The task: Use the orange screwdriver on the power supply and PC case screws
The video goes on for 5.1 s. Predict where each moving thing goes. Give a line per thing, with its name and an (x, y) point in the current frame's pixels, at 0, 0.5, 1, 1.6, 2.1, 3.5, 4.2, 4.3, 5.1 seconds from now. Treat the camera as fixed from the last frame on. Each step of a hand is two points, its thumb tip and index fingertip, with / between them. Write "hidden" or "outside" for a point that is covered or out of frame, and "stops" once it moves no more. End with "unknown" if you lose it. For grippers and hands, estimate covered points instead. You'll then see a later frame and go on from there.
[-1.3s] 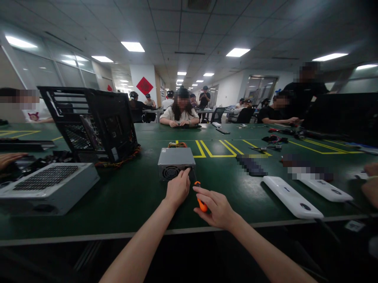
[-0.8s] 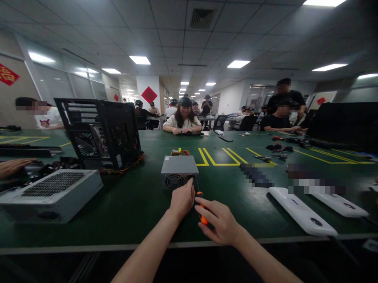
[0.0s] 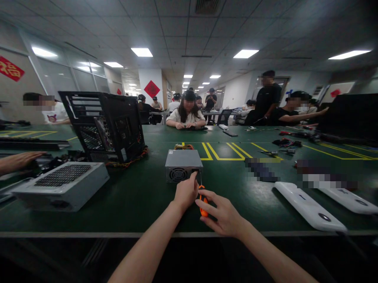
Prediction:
orange and black screwdriver: (202, 194) (204, 195) (206, 194) (207, 195) (203, 195) (210, 187) (212, 183) (211, 185) (207, 188)
right hand: (205, 218)/(198, 203) (205, 217)/(202, 204) (206, 215)/(205, 204) (206, 213)/(206, 202) (205, 216)/(200, 202) (209, 196)/(211, 190) (212, 190)/(215, 181) (213, 194)/(213, 182) (211, 197)/(207, 188)

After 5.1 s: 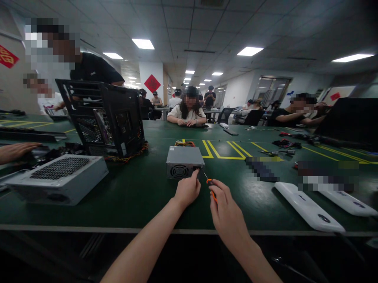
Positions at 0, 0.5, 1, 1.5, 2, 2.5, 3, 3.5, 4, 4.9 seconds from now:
orange and black screwdriver: (211, 186) (210, 189) (210, 189) (212, 187) (213, 187) (211, 189) (218, 190) (210, 188) (203, 189) (200, 194)
left hand: (198, 181)/(198, 170) (198, 181)/(198, 170) (198, 182)/(197, 170) (199, 183)/(200, 170) (201, 187)/(203, 171) (201, 188)/(204, 171) (200, 185)/(203, 173) (199, 185)/(198, 170) (198, 188)/(199, 170) (192, 186)/(195, 185)
right hand: (215, 196)/(211, 186) (211, 200)/(207, 192) (212, 200)/(211, 190) (211, 199)/(214, 188) (213, 196)/(217, 188) (212, 198)/(210, 191) (218, 199)/(220, 191) (211, 196)/(211, 189) (203, 197)/(201, 190) (201, 200)/(196, 194)

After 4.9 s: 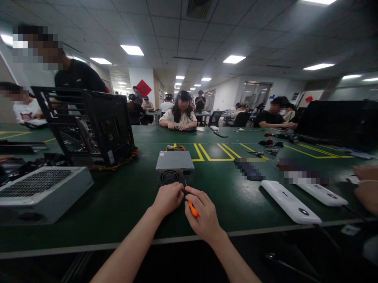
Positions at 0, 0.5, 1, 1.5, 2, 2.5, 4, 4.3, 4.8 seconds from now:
orange and black screwdriver: (189, 198) (190, 197) (187, 192) stops
left hand: (182, 190)/(185, 189) (176, 178)/(180, 166) (178, 177)/(179, 166) stops

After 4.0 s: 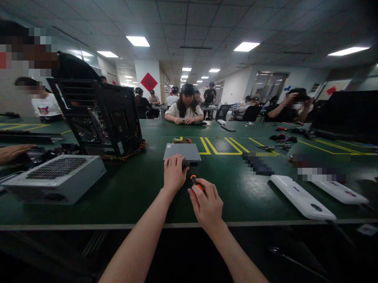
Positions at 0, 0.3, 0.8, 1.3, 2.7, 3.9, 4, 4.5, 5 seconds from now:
orange and black screwdriver: (196, 181) (196, 181) (196, 182) (194, 185) (197, 187) (192, 190) stops
right hand: (193, 192)/(192, 188) (194, 193)/(191, 187) (194, 193)/(193, 187) (192, 194)/(192, 187) (196, 191)/(197, 185) (193, 183)/(189, 186) stops

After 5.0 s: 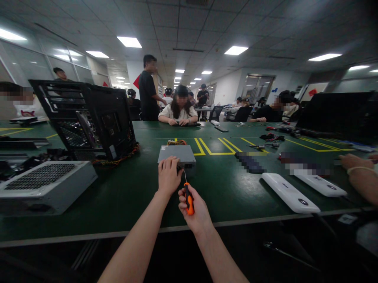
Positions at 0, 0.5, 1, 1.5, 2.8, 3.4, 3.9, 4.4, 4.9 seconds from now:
orange and black screwdriver: (187, 192) (187, 191) (187, 192) (187, 192) (187, 191) (188, 192) (188, 192) (193, 185) (186, 187)
right hand: (188, 186)/(185, 189) (187, 186)/(181, 187) (188, 185)/(182, 187) (188, 185)/(183, 187) (188, 187)/(183, 186) (189, 185)/(186, 188) (188, 189)/(188, 187) (195, 190)/(191, 181) (187, 196)/(180, 188)

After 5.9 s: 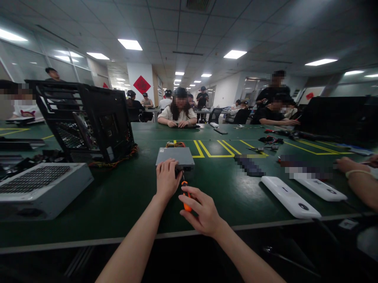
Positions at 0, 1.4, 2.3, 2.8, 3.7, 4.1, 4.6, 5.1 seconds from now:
left hand: (180, 171)/(179, 163) (187, 188)/(187, 169) (186, 192)/(187, 172) (187, 190)/(187, 172) (183, 189)/(186, 172) (174, 174)/(175, 166) (178, 171)/(178, 165) (179, 170)/(178, 166)
right hand: (185, 213)/(179, 199) (185, 211)/(180, 196) (187, 202)/(184, 193) (188, 199)/(187, 192) (187, 201)/(184, 192) (185, 208)/(182, 193) (188, 199)/(185, 193) (187, 203)/(181, 193)

